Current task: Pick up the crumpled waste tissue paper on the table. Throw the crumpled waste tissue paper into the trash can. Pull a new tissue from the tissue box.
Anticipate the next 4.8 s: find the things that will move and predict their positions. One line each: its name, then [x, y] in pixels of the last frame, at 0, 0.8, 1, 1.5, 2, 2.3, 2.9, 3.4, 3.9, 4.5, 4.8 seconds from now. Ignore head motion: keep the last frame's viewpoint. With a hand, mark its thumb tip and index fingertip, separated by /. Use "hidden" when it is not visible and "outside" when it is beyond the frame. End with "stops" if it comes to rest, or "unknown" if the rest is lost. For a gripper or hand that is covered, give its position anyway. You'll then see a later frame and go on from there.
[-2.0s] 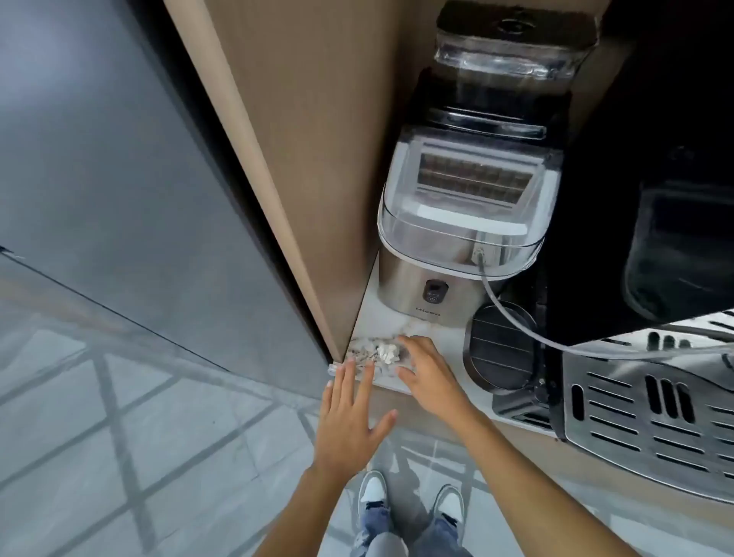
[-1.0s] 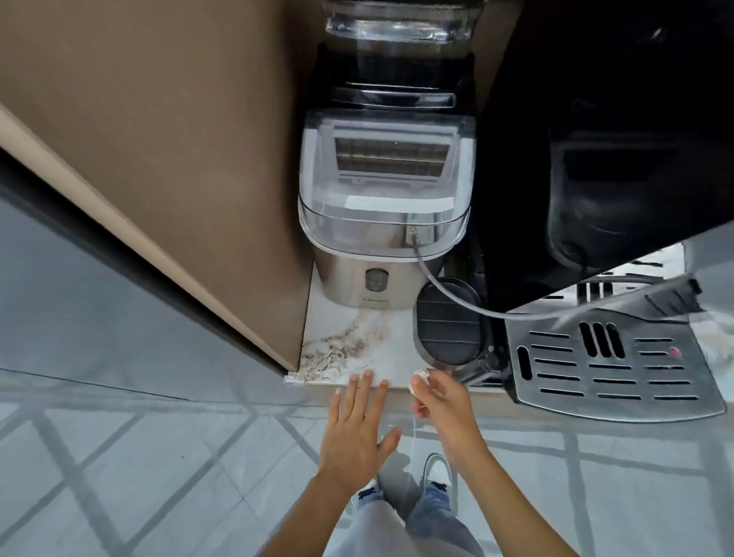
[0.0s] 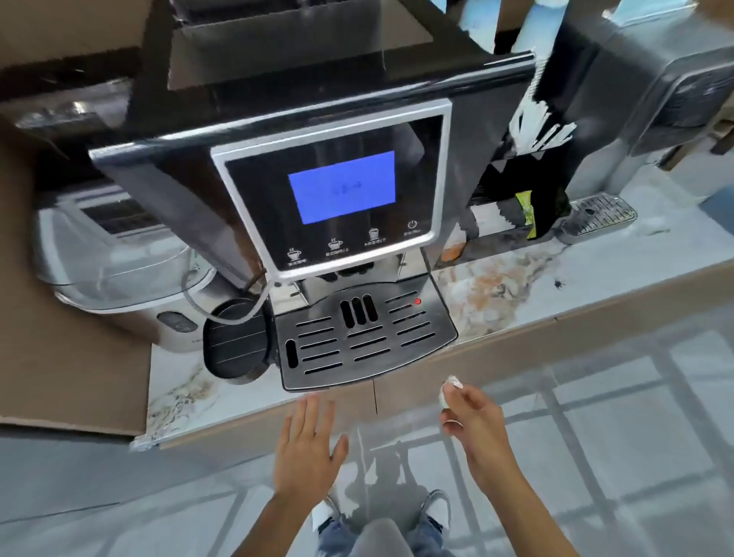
crumpled white tissue ball: [451, 388] [617, 349] [666, 325] outside outside outside [729, 100] [686, 94] [676, 117] stops
left hand: [343, 427]/[327, 412] [503, 390]/[484, 364] [553, 372]/[532, 352] [630, 329]/[616, 311] [684, 274]/[667, 259] [696, 257]/[672, 247] [685, 248]/[663, 234] [690, 246]/[667, 232] [693, 247]/[670, 232] [716, 227]/[691, 213] outside
right hand: [443, 388]/[439, 396] [619, 344]/[610, 348] [668, 318]/[654, 321] outside outside outside outside [698, 85]/[695, 86] [719, 85]/[718, 80] outside outside

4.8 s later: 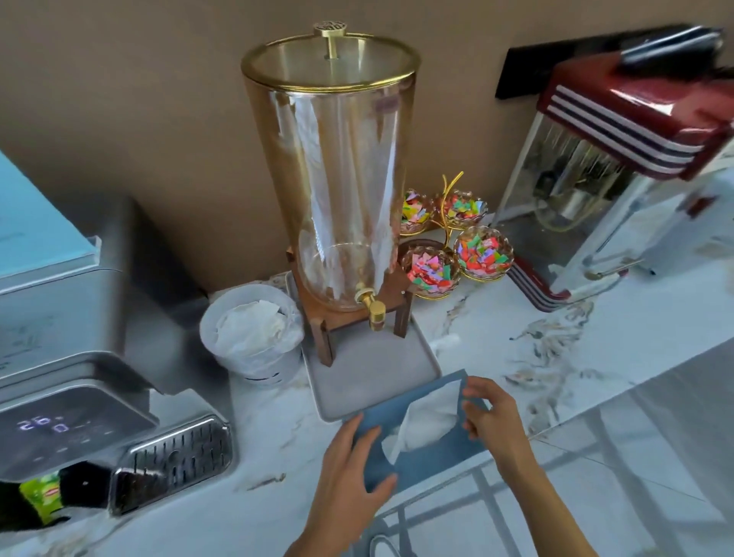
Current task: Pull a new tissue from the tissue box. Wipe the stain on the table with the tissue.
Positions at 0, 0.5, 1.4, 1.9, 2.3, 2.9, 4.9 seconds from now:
flat white tissue sheet: [425, 420] [422, 422] outside outside outside outside outside
left hand: [395, 478]/[379, 424] [379, 435]/[386, 443] outside outside outside outside outside
right hand: [468, 406]/[461, 390] [463, 384]/[468, 396] outside/[137, 550] outside [58, 556]/outside outside outside

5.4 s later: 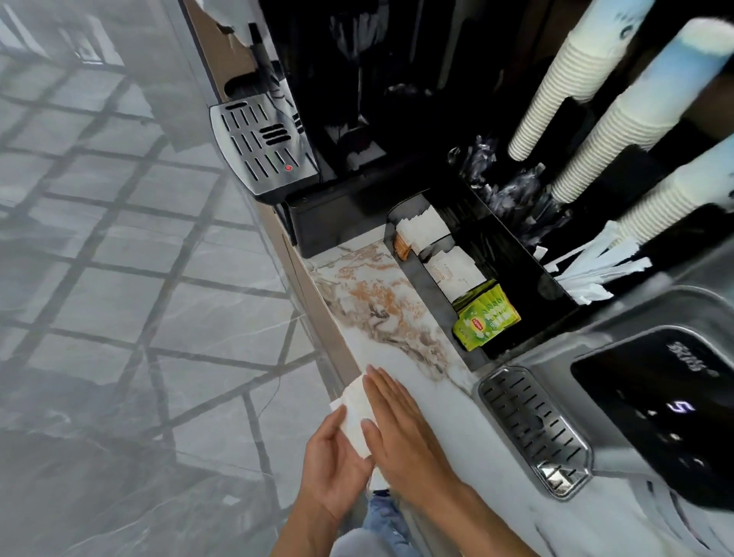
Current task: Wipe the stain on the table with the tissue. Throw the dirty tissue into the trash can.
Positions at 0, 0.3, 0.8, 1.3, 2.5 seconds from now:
flat white tissue sheet: [356, 413] [437, 428] outside outside outside
left hand: [353, 409]/[373, 395] [421, 412]/[444, 404] [655, 550]/outside outside outside
right hand: [366, 418]/[364, 376] [480, 426]/[470, 409] outside outside outside

